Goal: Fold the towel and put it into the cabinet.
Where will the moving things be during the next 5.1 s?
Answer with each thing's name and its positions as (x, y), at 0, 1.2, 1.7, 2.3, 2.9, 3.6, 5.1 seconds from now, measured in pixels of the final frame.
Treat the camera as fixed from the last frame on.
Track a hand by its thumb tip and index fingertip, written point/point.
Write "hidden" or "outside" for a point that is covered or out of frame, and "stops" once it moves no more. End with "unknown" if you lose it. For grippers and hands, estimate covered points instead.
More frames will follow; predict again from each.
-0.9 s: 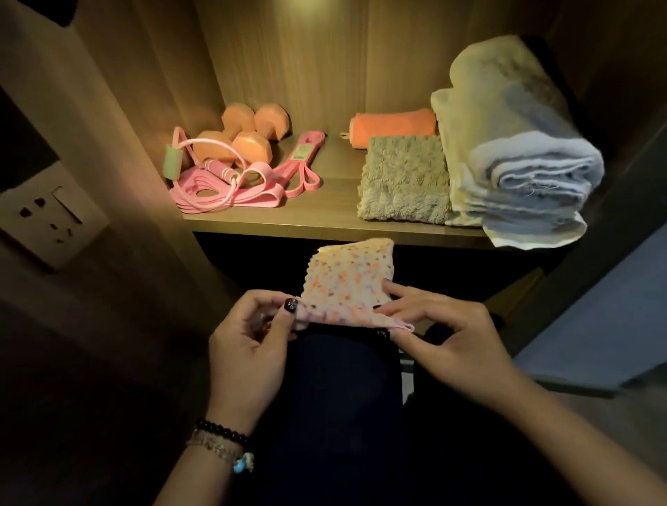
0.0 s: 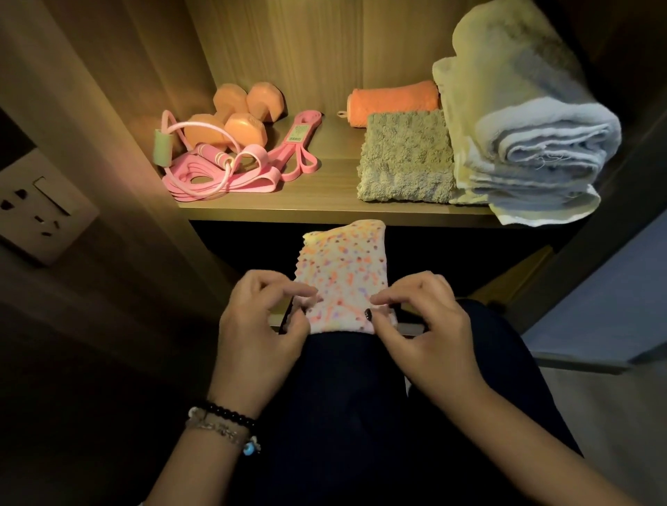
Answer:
small white towel with colorful dots: (343, 280) (327, 282) (325, 281) (324, 279) (323, 286) (326, 282) (329, 289)
left hand: (299, 310)/(315, 292) (318, 309)/(312, 309) (307, 330)/(324, 309) (298, 310)/(304, 308) (287, 304)/(286, 297) (299, 320)/(306, 305) (306, 296)/(294, 295)
right hand: (377, 308)/(373, 303) (361, 304)/(364, 319) (362, 297)/(364, 295) (367, 302)/(355, 300) (363, 301)/(359, 294) (370, 309)/(362, 310) (358, 284)/(359, 283)

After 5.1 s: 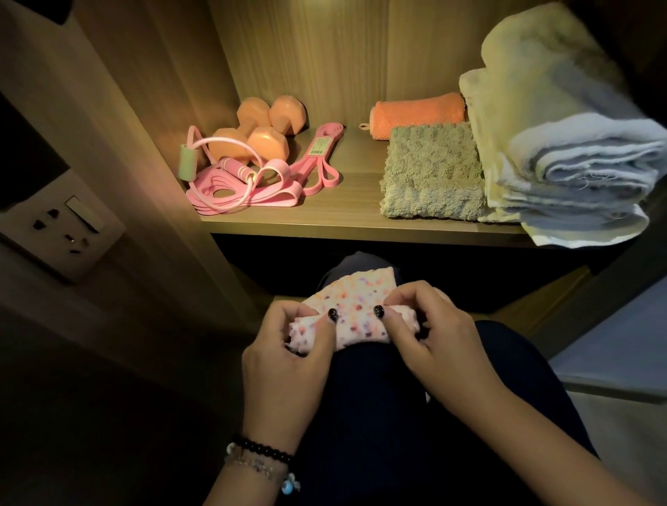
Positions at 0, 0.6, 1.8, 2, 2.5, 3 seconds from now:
small white towel with colorful dots: (354, 313) (356, 309) (358, 308) (357, 294) (375, 199) (363, 167)
left hand: (330, 320)/(318, 319) (347, 333)/(346, 309) (341, 309)/(337, 322) (349, 296)/(345, 299) (372, 209)/(366, 200) (356, 169)/(360, 169)
right hand: (385, 309)/(385, 307) (389, 331)/(378, 311) (379, 295)/(381, 288) (372, 275)/(370, 268) (388, 167)/(389, 159) (408, 183)/(414, 169)

